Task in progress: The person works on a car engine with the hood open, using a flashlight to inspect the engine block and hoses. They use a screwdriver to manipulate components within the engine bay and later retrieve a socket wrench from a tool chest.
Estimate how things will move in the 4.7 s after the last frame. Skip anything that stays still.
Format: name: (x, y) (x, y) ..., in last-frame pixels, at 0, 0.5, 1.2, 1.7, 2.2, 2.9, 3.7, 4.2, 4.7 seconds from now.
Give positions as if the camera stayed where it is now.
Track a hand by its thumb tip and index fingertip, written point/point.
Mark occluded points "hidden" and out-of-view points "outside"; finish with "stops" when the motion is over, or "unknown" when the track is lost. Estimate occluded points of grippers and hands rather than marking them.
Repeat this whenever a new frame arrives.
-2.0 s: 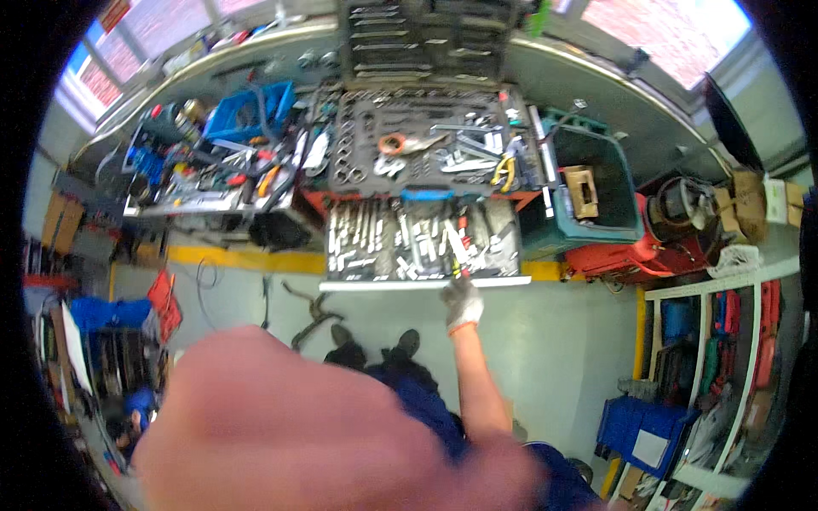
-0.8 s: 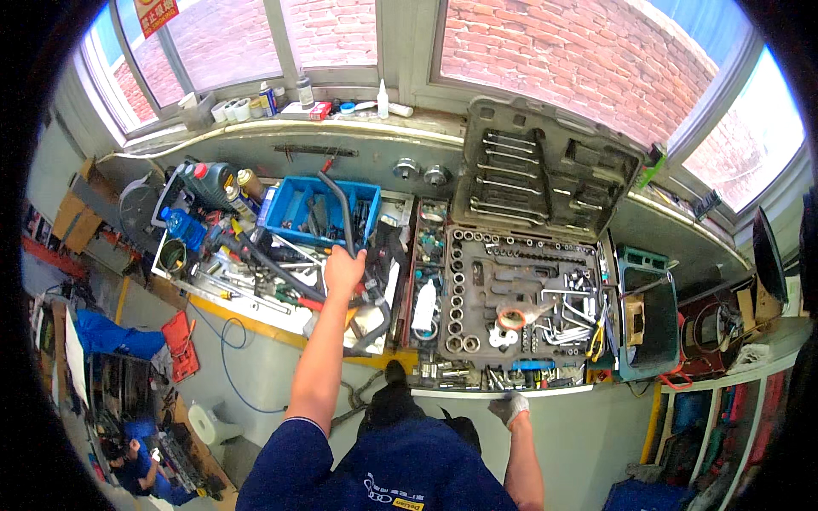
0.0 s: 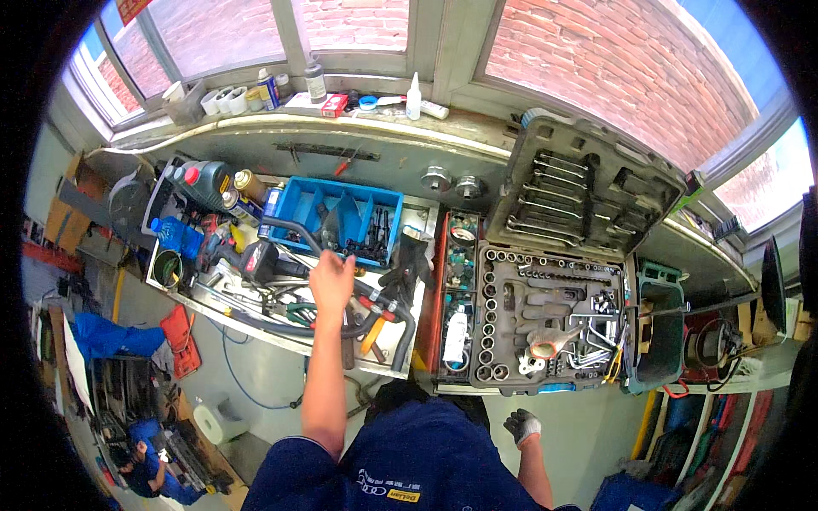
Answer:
left hand: (358, 259)/(343, 267) (385, 253)/(357, 227) (372, 224)/(358, 216) (510, 361)/(517, 348) (508, 361)/(526, 338) (445, 315)/(472, 309) (443, 349)/(458, 328) (454, 328)/(463, 294) (435, 273)/(441, 253)
right hand: (523, 412)/(518, 409) (510, 418)/(505, 415) (511, 423)/(507, 420) (545, 352)/(553, 341) (530, 360)/(539, 356) (496, 362)/(510, 347) (522, 321)/(527, 305) (465, 347)/(470, 339) (440, 369)/(439, 365)

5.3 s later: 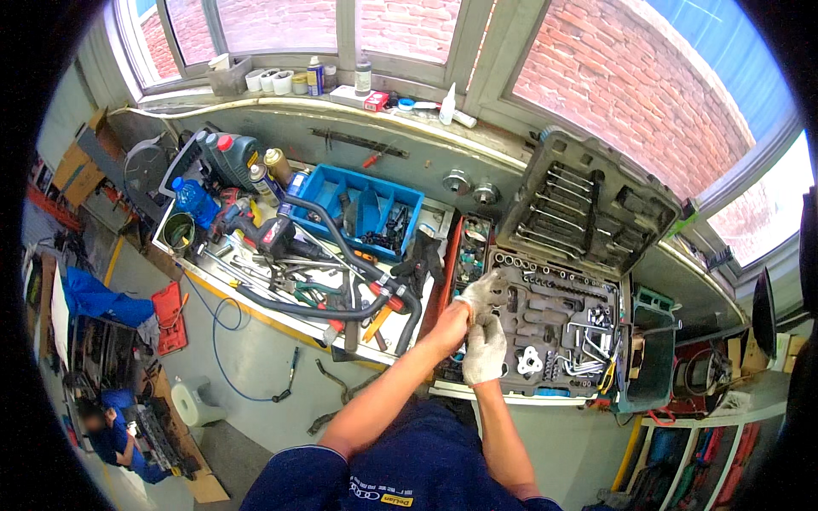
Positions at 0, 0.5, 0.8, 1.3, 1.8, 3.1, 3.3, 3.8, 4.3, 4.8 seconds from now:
bunch of long dark bolts: (394, 226) (394, 226) (394, 226) (394, 226) (394, 226) (394, 226) (389, 226) (373, 233) (386, 235) (385, 233)
left hand: (475, 297)/(488, 282) (480, 301)/(489, 286) (469, 282)/(480, 279) (443, 259)/(469, 244) (398, 201)/(401, 197) (390, 225)/(388, 216) (388, 218)/(387, 217) (371, 231)/(372, 231) (384, 248)/(378, 243) (375, 247)/(369, 242)
right hand: (478, 324)/(475, 322) (460, 345)/(464, 336) (450, 347)/(454, 340) (452, 323)/(457, 323) (434, 340)/(440, 349) (451, 367)/(452, 371) stops

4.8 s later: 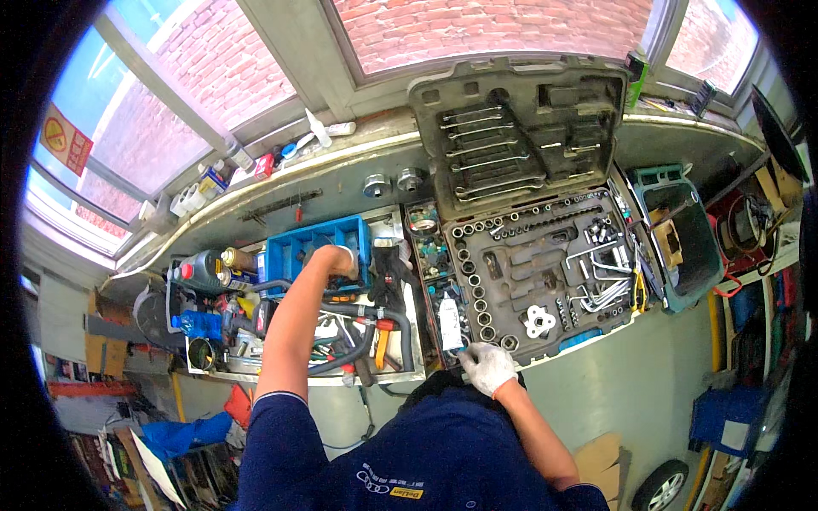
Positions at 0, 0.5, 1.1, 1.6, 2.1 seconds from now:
bunch of long dark bolts: (348, 266) (322, 255) (483, 286) (581, 328) (687, 356)
left hand: (350, 279)/(345, 276) (337, 264)/(337, 253) (465, 294)/(461, 266) (549, 312)/(546, 282) (669, 327)/(669, 309)
right hand: (460, 355)/(467, 357) (459, 346)/(465, 346) (479, 284)/(472, 273) (581, 319)/(561, 307) (660, 343)/(656, 339)

